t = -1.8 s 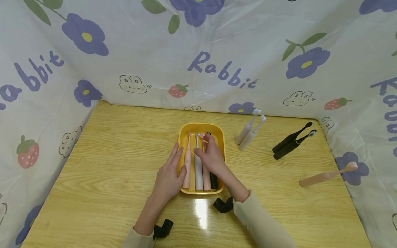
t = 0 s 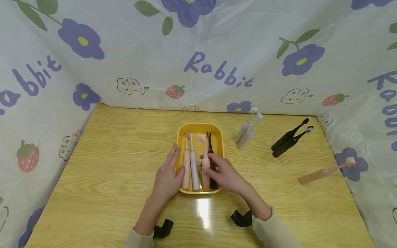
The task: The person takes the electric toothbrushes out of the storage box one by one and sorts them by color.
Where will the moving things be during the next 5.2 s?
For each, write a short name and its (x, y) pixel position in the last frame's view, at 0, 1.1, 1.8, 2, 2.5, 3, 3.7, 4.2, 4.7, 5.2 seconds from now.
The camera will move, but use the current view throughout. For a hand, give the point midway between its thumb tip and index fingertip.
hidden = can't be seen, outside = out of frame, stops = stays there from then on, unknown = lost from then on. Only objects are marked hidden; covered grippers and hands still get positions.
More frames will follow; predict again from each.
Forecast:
pink electric toothbrush: (205, 163) (286, 167) (327, 186) (335, 189) (332, 184) (330, 180) stops
right hand: (196, 162) (275, 164) (315, 181) (322, 182) (320, 178) (321, 176) (347, 185) (275, 155) (207, 142) (191, 144)

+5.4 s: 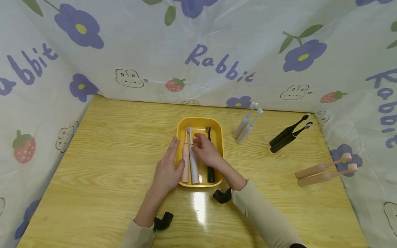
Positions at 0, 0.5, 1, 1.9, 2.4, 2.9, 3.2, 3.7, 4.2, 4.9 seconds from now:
white electric toothbrush: (193, 156) (192, 157) (208, 144) (259, 139) (256, 138) (254, 137) stops
right hand: (188, 140) (182, 149) (201, 141) (250, 137) (247, 135) (246, 135) (245, 134) (245, 133) (255, 130) (227, 132)

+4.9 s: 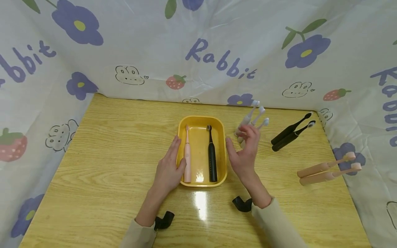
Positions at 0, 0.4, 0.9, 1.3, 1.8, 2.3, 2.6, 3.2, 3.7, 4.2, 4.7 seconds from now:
black electric toothbrush: (212, 154) (212, 154) (212, 154) (208, 156) (204, 155) (212, 145) (225, 144) (264, 146) (294, 146) (298, 146) (295, 146)
right hand: (228, 130) (207, 132) (201, 135) (198, 139) (196, 142) (206, 138) (219, 141) (258, 144) (288, 143) (291, 143) (287, 142)

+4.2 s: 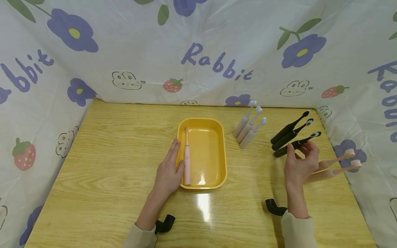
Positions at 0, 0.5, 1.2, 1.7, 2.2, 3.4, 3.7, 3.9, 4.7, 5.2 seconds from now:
pink electric toothbrush: (187, 156) (187, 156) (187, 156) (187, 156) (187, 156) (186, 155) (187, 153) (192, 150) (223, 137) (253, 140)
right hand: (289, 141) (286, 141) (290, 142) (252, 147) (205, 141) (179, 152) (181, 151) (185, 147) (216, 137) (244, 141)

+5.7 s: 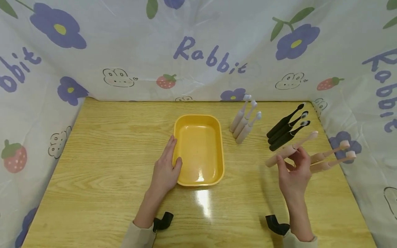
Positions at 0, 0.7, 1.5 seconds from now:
pink electric toothbrush: (291, 149) (329, 175) (329, 173)
right hand: (280, 150) (316, 173) (316, 171)

